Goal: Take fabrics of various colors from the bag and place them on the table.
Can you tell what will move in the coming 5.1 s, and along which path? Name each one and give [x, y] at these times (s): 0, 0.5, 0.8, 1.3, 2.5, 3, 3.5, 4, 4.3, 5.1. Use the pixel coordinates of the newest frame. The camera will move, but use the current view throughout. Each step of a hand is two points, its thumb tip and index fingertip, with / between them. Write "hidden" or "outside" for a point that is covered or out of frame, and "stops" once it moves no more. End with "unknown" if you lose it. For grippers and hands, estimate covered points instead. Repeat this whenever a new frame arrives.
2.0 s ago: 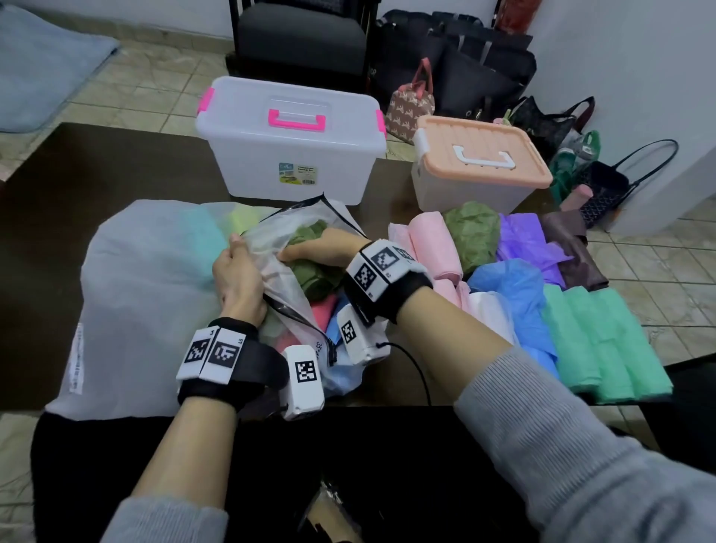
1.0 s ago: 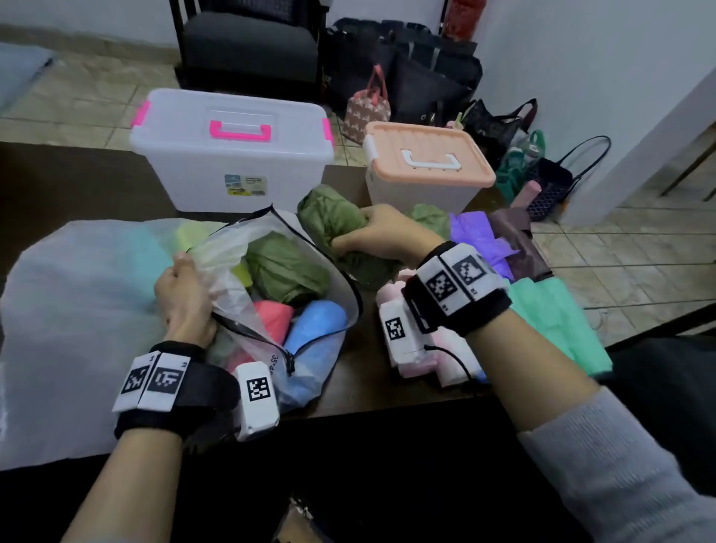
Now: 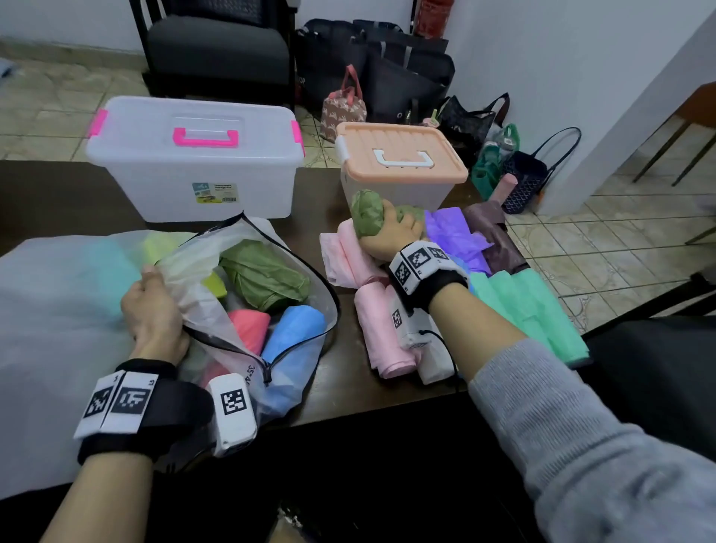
olive green fabric roll: [264, 274] [264, 274] [264, 274] [250, 264] [417, 217] [444, 230] stops
light blue fabric roll: [291, 353] [291, 353] [291, 353] [291, 353] [291, 353] [291, 353] [286, 344] [359, 249] [413, 303] [399, 305]
left hand: [147, 261]/[173, 278] [147, 261]/[172, 278] [146, 262]/[170, 280] [148, 260]/[173, 282] [150, 261]/[173, 284] [152, 266]/[176, 291] [161, 266]/[182, 289] stops
right hand: [362, 234]/[390, 201] [373, 199]/[394, 179] [315, 208]/[315, 192] [249, 293]/[268, 273] [414, 238]/[432, 225] [287, 309]/[305, 333] [265, 329]/[294, 316] [363, 220]/[358, 220] [401, 284]/[418, 273] [284, 283]/[276, 284]

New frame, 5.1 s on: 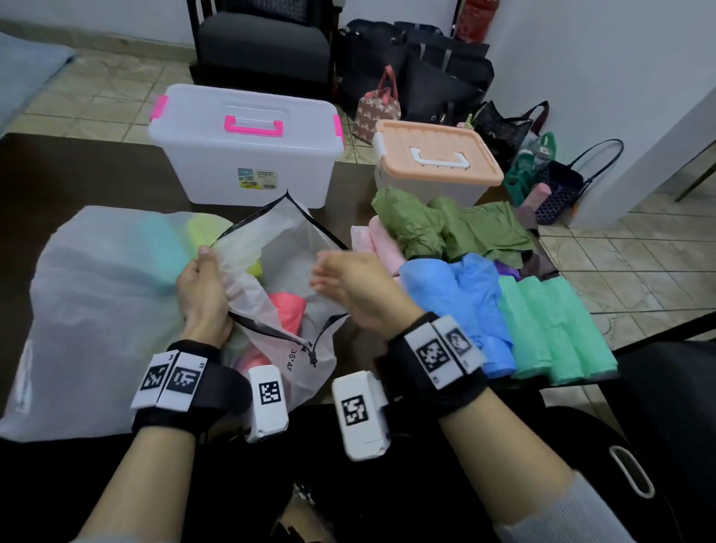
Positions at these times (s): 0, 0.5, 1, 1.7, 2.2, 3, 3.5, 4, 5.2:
translucent white zip bag: [168, 313] [170, 313] [174, 312] [184, 297] [174, 305] [189, 299] [243, 294] stops
coral red fabric roll: [280, 321] [278, 320] [459, 216] [464, 270] [476, 296] stops
yellow-green fabric roll: [218, 240] [218, 240] [218, 240] [218, 240] [218, 240] [237, 264] [444, 196] [493, 218] [512, 225]
left hand: [203, 244]/[223, 263] [202, 245]/[223, 260] [200, 246]/[221, 258] [150, 245]/[168, 252] [137, 246]/[160, 256] [155, 247]/[178, 259] [216, 247]/[224, 254] [223, 249]/[223, 258] [224, 247]/[223, 258]
right hand: [320, 268]/[313, 267] [259, 312]/[274, 315] [480, 178]/[467, 183] [444, 253]/[475, 258] [249, 255]/[235, 256] [219, 253]/[233, 265] [438, 198]/[426, 203] [477, 223]/[495, 219] [508, 251]/[530, 234]

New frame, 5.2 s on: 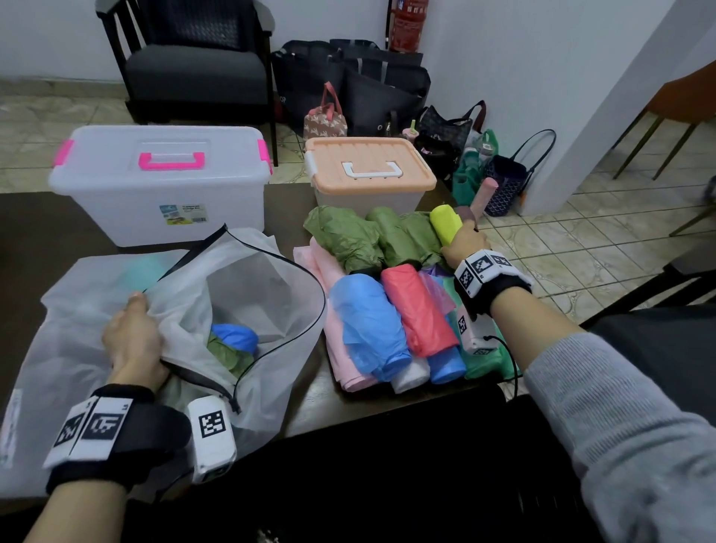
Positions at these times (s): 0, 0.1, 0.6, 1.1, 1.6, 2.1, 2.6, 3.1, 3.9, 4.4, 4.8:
translucent white zip bag: [179, 339] [180, 339] [180, 338] [180, 339] [182, 338] [183, 338] [203, 347] [215, 327] [181, 309] [179, 332] [159, 327]
yellow-green fabric roll: [446, 226] [443, 226] [441, 206] [365, 222] [451, 222] [455, 242] [461, 257] stops
olive green fabric roll: [229, 355] [229, 355] [229, 355] [229, 355] [229, 355] [229, 355] [229, 355] [229, 355] [229, 355] [253, 338] [272, 299]
left hand: [144, 292]/[150, 303] [145, 291]/[151, 301] [144, 290]/[156, 300] [145, 292]/[153, 302] [147, 292]/[155, 301] [148, 284]/[158, 297] [48, 331]/[5, 366] [111, 236]/[127, 276] outside [165, 294]/[153, 309] [140, 316]/[161, 308]
right hand: [449, 251]/[468, 232] [441, 249]/[463, 235] [426, 200]/[442, 213] [365, 226]/[367, 210] [440, 225]/[451, 223] [450, 232]/[464, 236] [369, 234]/[380, 210] [337, 286]/[345, 257] [333, 273]/[336, 242] [248, 362]/[249, 320] [276, 322]/[291, 310]

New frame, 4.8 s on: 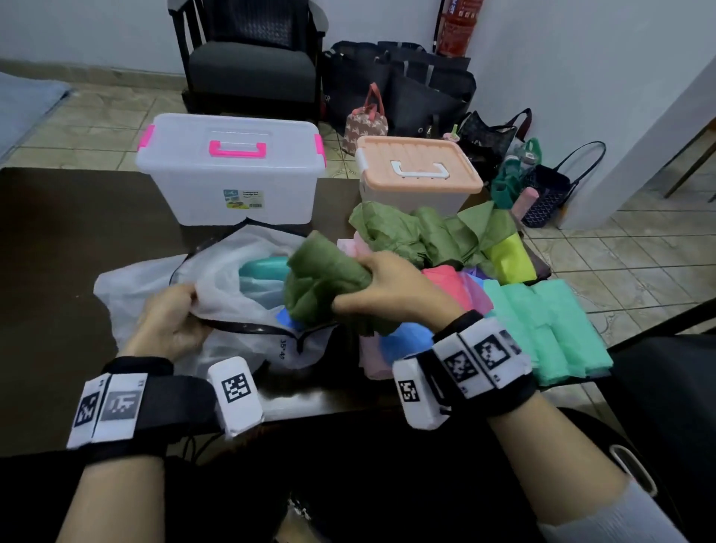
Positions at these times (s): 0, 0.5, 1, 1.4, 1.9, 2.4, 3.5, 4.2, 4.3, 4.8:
translucent white zip bag: [218, 300] [232, 305] [236, 308] [233, 308] [223, 318] [229, 317] [238, 309] [240, 319] [239, 319] [241, 304]
olive green fabric roll: [327, 282] [496, 211] [487, 294] [483, 293] [490, 302] stops
royal blue fabric roll: [289, 319] [289, 319] [289, 319] [289, 319] [289, 303] [278, 297] [528, 295] [534, 301] stops
left hand: [204, 287]/[220, 283] [248, 285]/[231, 298] [239, 270]/[247, 294] [218, 271]/[238, 297] [204, 275]/[224, 309] [211, 279]/[233, 316] [217, 279]/[224, 314] [217, 278]/[225, 314] [216, 277]/[223, 314] [219, 232]/[218, 273]
right hand: [331, 303]/[343, 294] [498, 210]/[500, 207] [468, 300]/[497, 293] [474, 294]/[503, 284] [294, 311]/[272, 303] [286, 320]/[288, 284] [505, 268]/[533, 290] [406, 191]/[391, 198] [312, 231]/[305, 246] [271, 266]/[275, 278]

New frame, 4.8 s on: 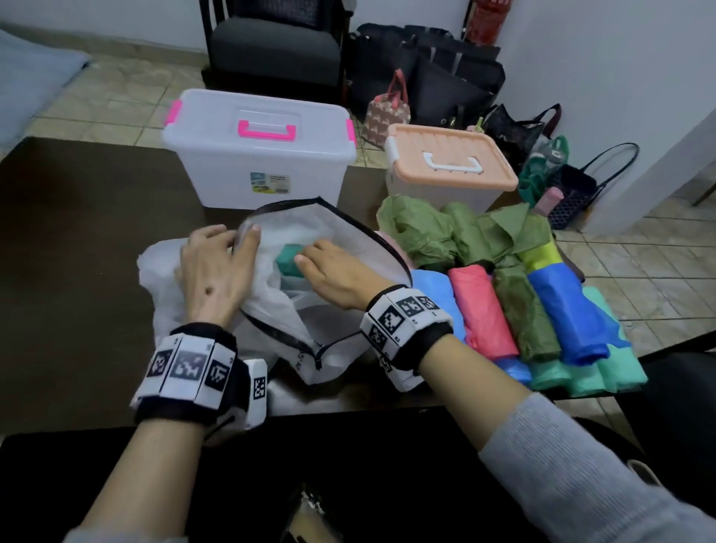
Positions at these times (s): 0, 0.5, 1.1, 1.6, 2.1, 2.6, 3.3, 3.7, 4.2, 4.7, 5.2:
translucent white zip bag: [268, 293] [269, 301] [265, 314] [267, 319] [274, 306] [272, 305] [269, 306] [270, 306] [288, 311] [227, 286] [150, 285]
teal fabric roll: [291, 261] [287, 268] [290, 288] [303, 283] [493, 198] [505, 221] [552, 279] [541, 278] stops
left hand: [250, 218]/[246, 259] [220, 241]/[225, 271] [228, 256]/[234, 280] [229, 256]/[235, 283] [229, 258]/[227, 281] [232, 258]/[235, 282] [235, 260]/[235, 283] [235, 258]/[239, 282] [321, 246]/[265, 219] [186, 296]/[193, 310] [189, 265]/[197, 255]
right hand: [300, 256]/[302, 269] [305, 264]/[312, 263] [293, 315]/[304, 282] [299, 296]/[318, 285] [479, 212]/[489, 205] [497, 235]/[525, 203] [540, 296]/[570, 262] [534, 278]/[564, 267] [478, 227]/[488, 211] [320, 235]/[320, 199] [207, 316]/[206, 279]

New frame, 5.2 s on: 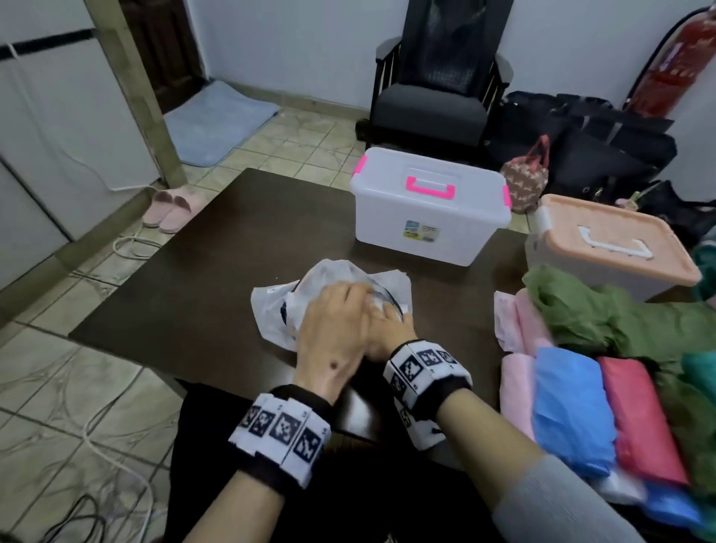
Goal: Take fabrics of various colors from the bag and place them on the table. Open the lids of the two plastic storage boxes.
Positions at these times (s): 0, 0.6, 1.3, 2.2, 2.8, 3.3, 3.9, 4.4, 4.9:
translucent white zip bag: [324, 300] [290, 240] [270, 204] [263, 218] [263, 218] [263, 218] [261, 226] [269, 182] [286, 196]
clear storage box with pink latches: [425, 219] [429, 212] [410, 270] [402, 281] stops
clear lid with pink handle: [431, 185] [430, 185] [411, 241] [407, 246] [409, 246] [407, 248] [400, 168] [409, 148] [401, 200]
left hand: [361, 292]/[363, 284] [324, 266]/[297, 246] [287, 224]/[272, 204] [298, 216]/[304, 245] [324, 210]/[331, 221] [303, 224]/[309, 232] [292, 295]/[271, 255] [245, 182]/[244, 195] [278, 185]/[286, 195]
right hand: [348, 335]/[351, 303] [390, 221]/[402, 177] [376, 270]/[376, 224] [506, 245]/[501, 264] [391, 301]/[382, 262] [400, 294]/[388, 265] [438, 199]/[433, 174] [429, 116]/[416, 109] [400, 167]/[391, 172]

